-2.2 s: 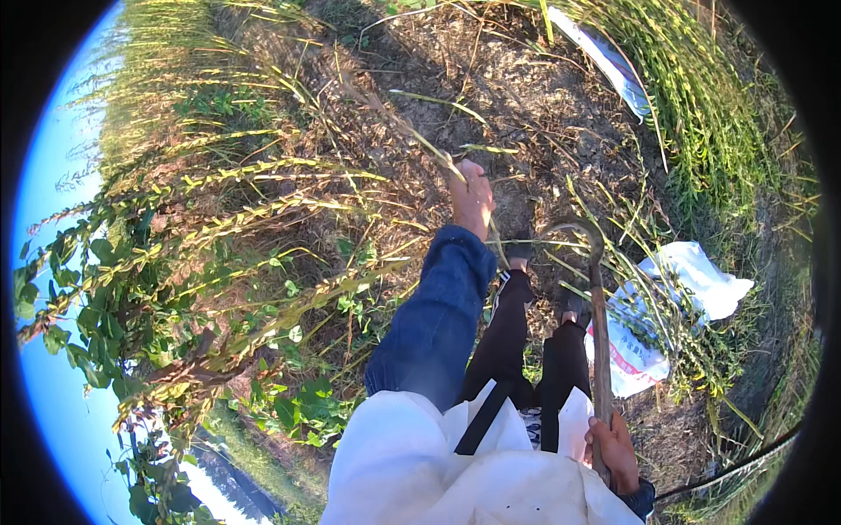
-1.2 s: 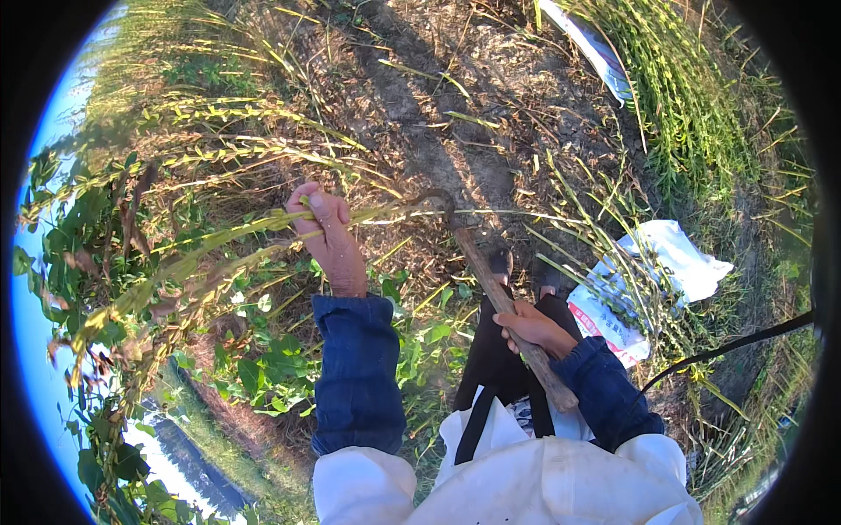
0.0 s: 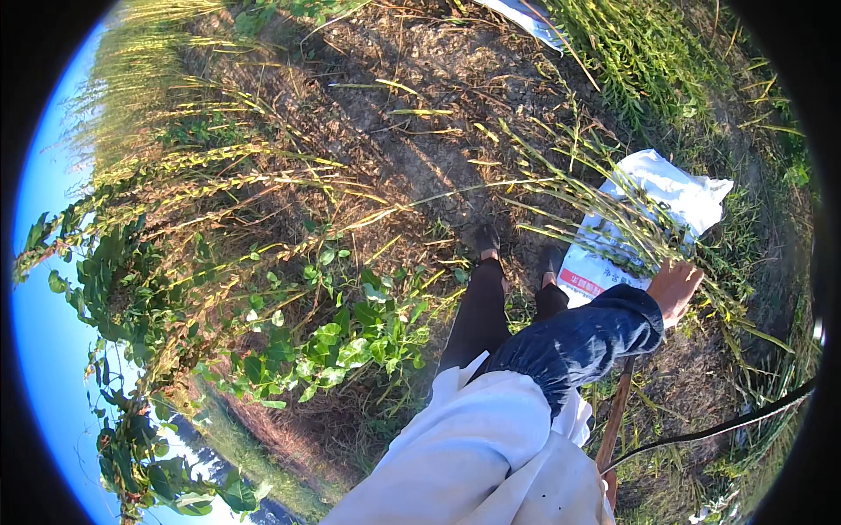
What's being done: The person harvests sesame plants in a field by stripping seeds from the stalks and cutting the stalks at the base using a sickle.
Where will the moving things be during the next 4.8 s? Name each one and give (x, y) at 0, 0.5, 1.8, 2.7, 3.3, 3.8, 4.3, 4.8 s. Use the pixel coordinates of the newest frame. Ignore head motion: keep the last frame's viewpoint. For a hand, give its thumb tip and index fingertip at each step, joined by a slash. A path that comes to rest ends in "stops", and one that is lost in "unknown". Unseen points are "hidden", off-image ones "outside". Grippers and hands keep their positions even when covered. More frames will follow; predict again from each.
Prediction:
sickle with wooden handle: (620, 400) (573, 287) (563, 316) (631, 361) (486, 199) (349, 192) (345, 160) (357, 151)
long thin sesame stalk: (401, 207) (401, 207) (327, 136) (608, 185) (553, 192) hidden hidden hidden
pair of yellowish pod-laden sesame stalks: hidden hidden hidden hidden (192, 196) (162, 212) (166, 274) (200, 343)
left hand: (681, 302)/(693, 269) (474, 212)/(468, 208) (213, 141)/(208, 148) (649, 238)/(661, 208) (192, 210)/(184, 230) (162, 195)/(164, 193) (176, 275)/(176, 272) (212, 309)/(213, 304)
right hand: (597, 460)/(599, 461) (565, 384)/(567, 388) (549, 378)/(554, 376) (622, 422)/(624, 423) (507, 249)/(514, 247) (348, 204)/(358, 207) (349, 162)/(361, 160) (369, 143)/(381, 134)

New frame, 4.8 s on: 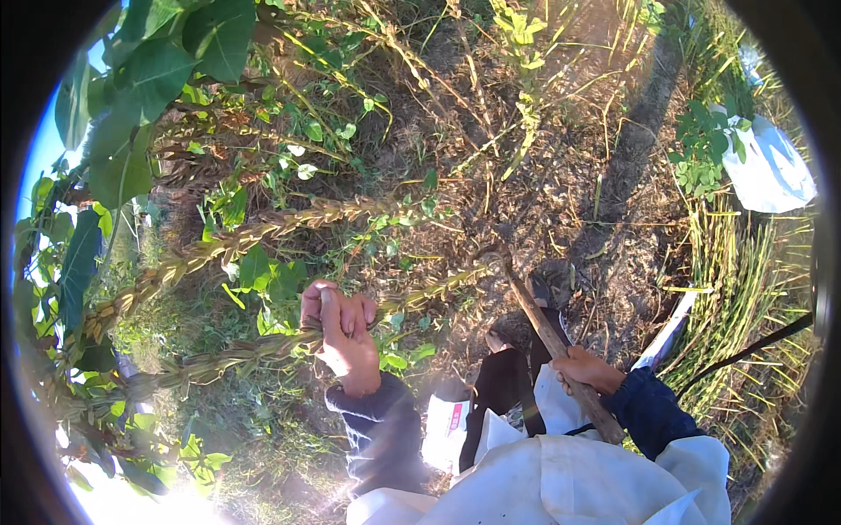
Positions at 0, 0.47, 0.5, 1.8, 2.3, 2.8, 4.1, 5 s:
sickle with wooden handle: (545, 331) (523, 326) (521, 328) (521, 269) (505, 257) (535, 274) (636, 331) (527, 330)
pair of yellowish pod-laden sesame stalks: (282, 346) (282, 399) (284, 399) (228, 245) (274, 334) (295, 367) (319, 447) (331, 503)
broad-leaved green vine: hidden hidden hidden hidden hidden hidden (310, 353) (188, 328)
left hand: (323, 289)/(331, 287) (315, 342)/(324, 343) (315, 343)/(324, 345) (262, 214)/(251, 199) (256, 335)/(280, 326) (259, 367)/(281, 371) (284, 429)/(301, 436) (396, 520)/outside
right hand: (552, 361)/(559, 364) (525, 348)/(531, 353) (521, 348)/(527, 353) (520, 287)/(528, 293) (511, 275)/(518, 277) (547, 295)/(554, 295) (656, 365)/(661, 369) (594, 392)/(590, 366)

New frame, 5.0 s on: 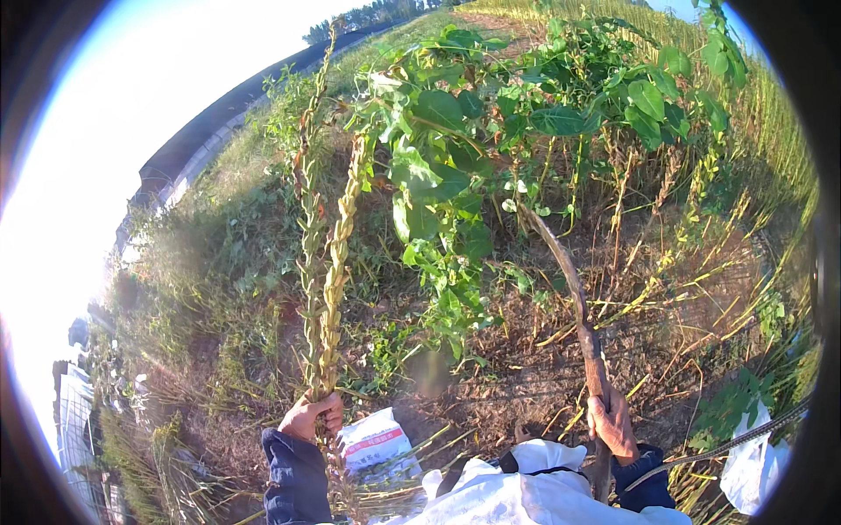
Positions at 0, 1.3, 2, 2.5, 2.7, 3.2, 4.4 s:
sickle with wooden handle: (585, 328) (483, 115) (473, 405) (514, 419) (521, 421) (529, 432) (646, 398)
pair of yellowish pod-laden sesame stalks: (325, 328) (351, 474) (277, 508) (301, 494) (312, 497) (372, 493) hidden
bunch of green and brown sesame stalks: (668, 237) (668, 237) (668, 237) (668, 237) (668, 237) (668, 237) (676, 185)
broad-leaved green vine: (440, 157) (456, 203) (529, 220) stops
left hand: (337, 397)/(331, 409) outside (238, 501)/(247, 505) (237, 495)/(247, 499) (258, 499)/(267, 501) (341, 497)/(347, 502) (695, 207)/(687, 178)
right hand: (590, 400)/(589, 397) (520, 132)/(544, 125) (507, 405)/(519, 387) (545, 440)/(564, 443) (551, 446)/(568, 451) (535, 466)/(550, 467) (621, 424)/(623, 429)

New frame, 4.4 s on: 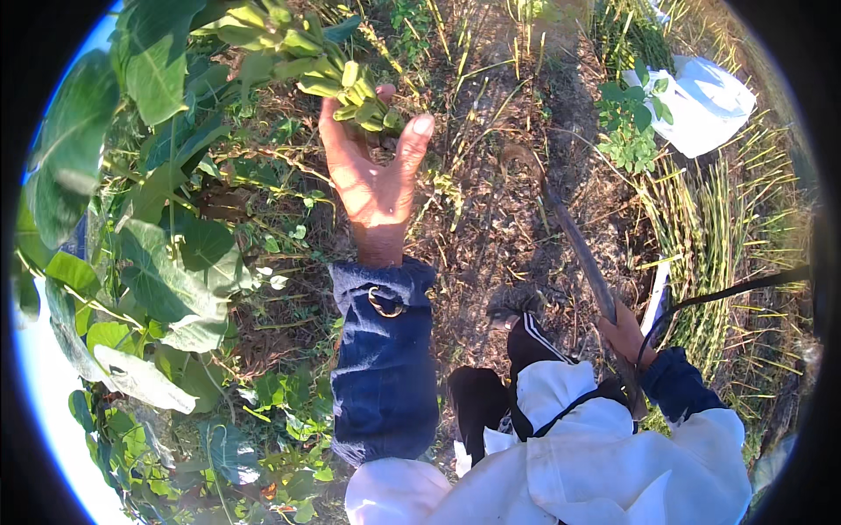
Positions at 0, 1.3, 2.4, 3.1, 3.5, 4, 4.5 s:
sickle with wooden handle: (590, 269) (507, 299) (626, 272) (545, 124) (481, 104) (473, 118) (475, 128)
bunch of green and brown sesame stalks: (355, 98) (329, 214) outside (306, 23) (266, 44) (312, 11) (387, 111)
left hand: (422, 116)/(356, 85) (243, 210)/(268, 234) unknown
right hand: (600, 321)/(605, 318) (499, 316)/(507, 323) (619, 322)/(623, 322) (564, 163)/(565, 169) (491, 116)/(495, 122) (483, 126)/(492, 126) (488, 127)/(496, 130)

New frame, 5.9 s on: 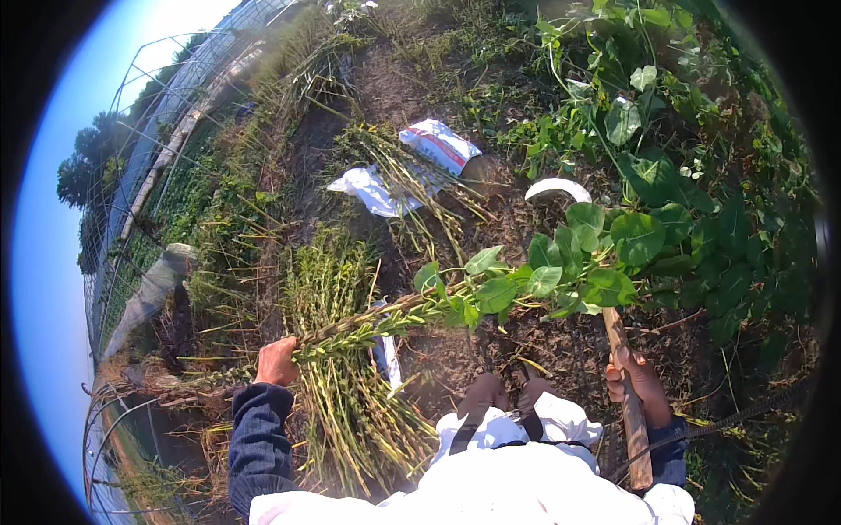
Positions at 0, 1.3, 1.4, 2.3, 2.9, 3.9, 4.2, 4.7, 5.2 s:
sickle with wooden handle: (615, 328) (616, 220) (621, 230) (598, 250) (479, 269) (542, 453) (593, 474) (671, 451) (672, 477)
bunch of green and brown sesame stalks: (335, 337) (331, 279) (328, 274) (264, 123) (413, 173) hidden hidden hidden hidden
broad-leaved green vine: (585, 262) (522, 195) (525, 198) (652, 222) (718, 194) (718, 194) (718, 194) hidden hidden
left hand: (297, 360)/(293, 350) (289, 262)/(291, 254) (290, 255)/(294, 245) (257, 114)/(258, 127) (356, 129)/(360, 133) (590, 283)/(589, 287) (752, 390)/(755, 384) unknown
right hand: (622, 349)/(617, 359) (616, 240)/(610, 248) (620, 241)/(614, 251) (611, 239)/(598, 257) (464, 269)/(457, 283) (513, 441)/(511, 444) (577, 459)/(570, 461) (668, 440)/(663, 442) (666, 478)/(661, 480)

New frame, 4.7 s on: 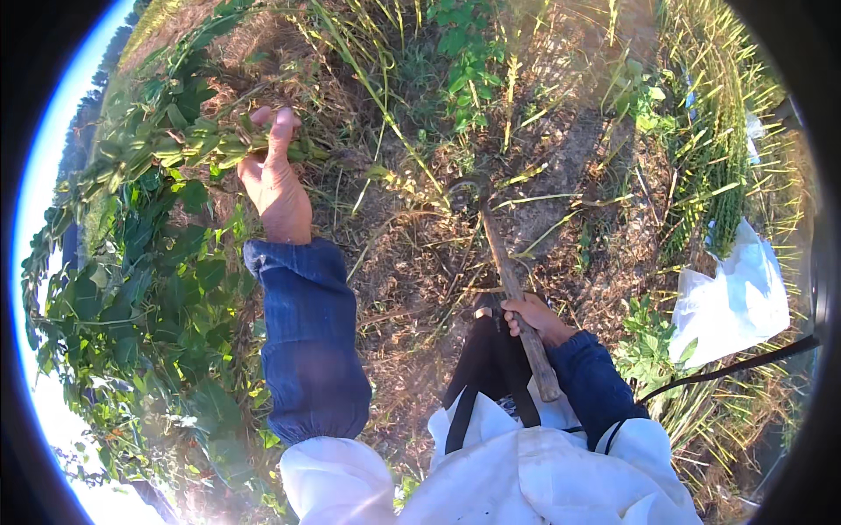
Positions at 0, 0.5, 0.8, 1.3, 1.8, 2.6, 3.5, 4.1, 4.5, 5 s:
sickle with wooden handle: (507, 276) (527, 230) (535, 219) (512, 227) (545, 241) (604, 171) (506, 161) (497, 214) (521, 198) (567, 234)
bunch of green pod-laden sesame stalks: (250, 142) (244, 213) (254, 226) (313, 329) (346, 405) (350, 421) (315, 220) (274, 280) (368, 375) (426, 306)
left hand: (280, 117)/(269, 113) (261, 161)/(257, 159) (261, 177)/(254, 179) (274, 312)/(282, 315) (311, 387)/(328, 389) (343, 383)/(355, 381) (386, 176)/(351, 176) (321, 223)/(302, 227) (370, 340)/(382, 340) (351, 316)/(372, 314)
right hand: (503, 304)/(508, 307) (538, 255)/(543, 256) (542, 239)/(548, 240) (524, 247)/(532, 247) (554, 260)/(564, 260) (640, 224)/(637, 214) (552, 199)/(537, 190) (622, 239)/(608, 219) (562, 222)/(566, 219) (583, 263)/(596, 268)

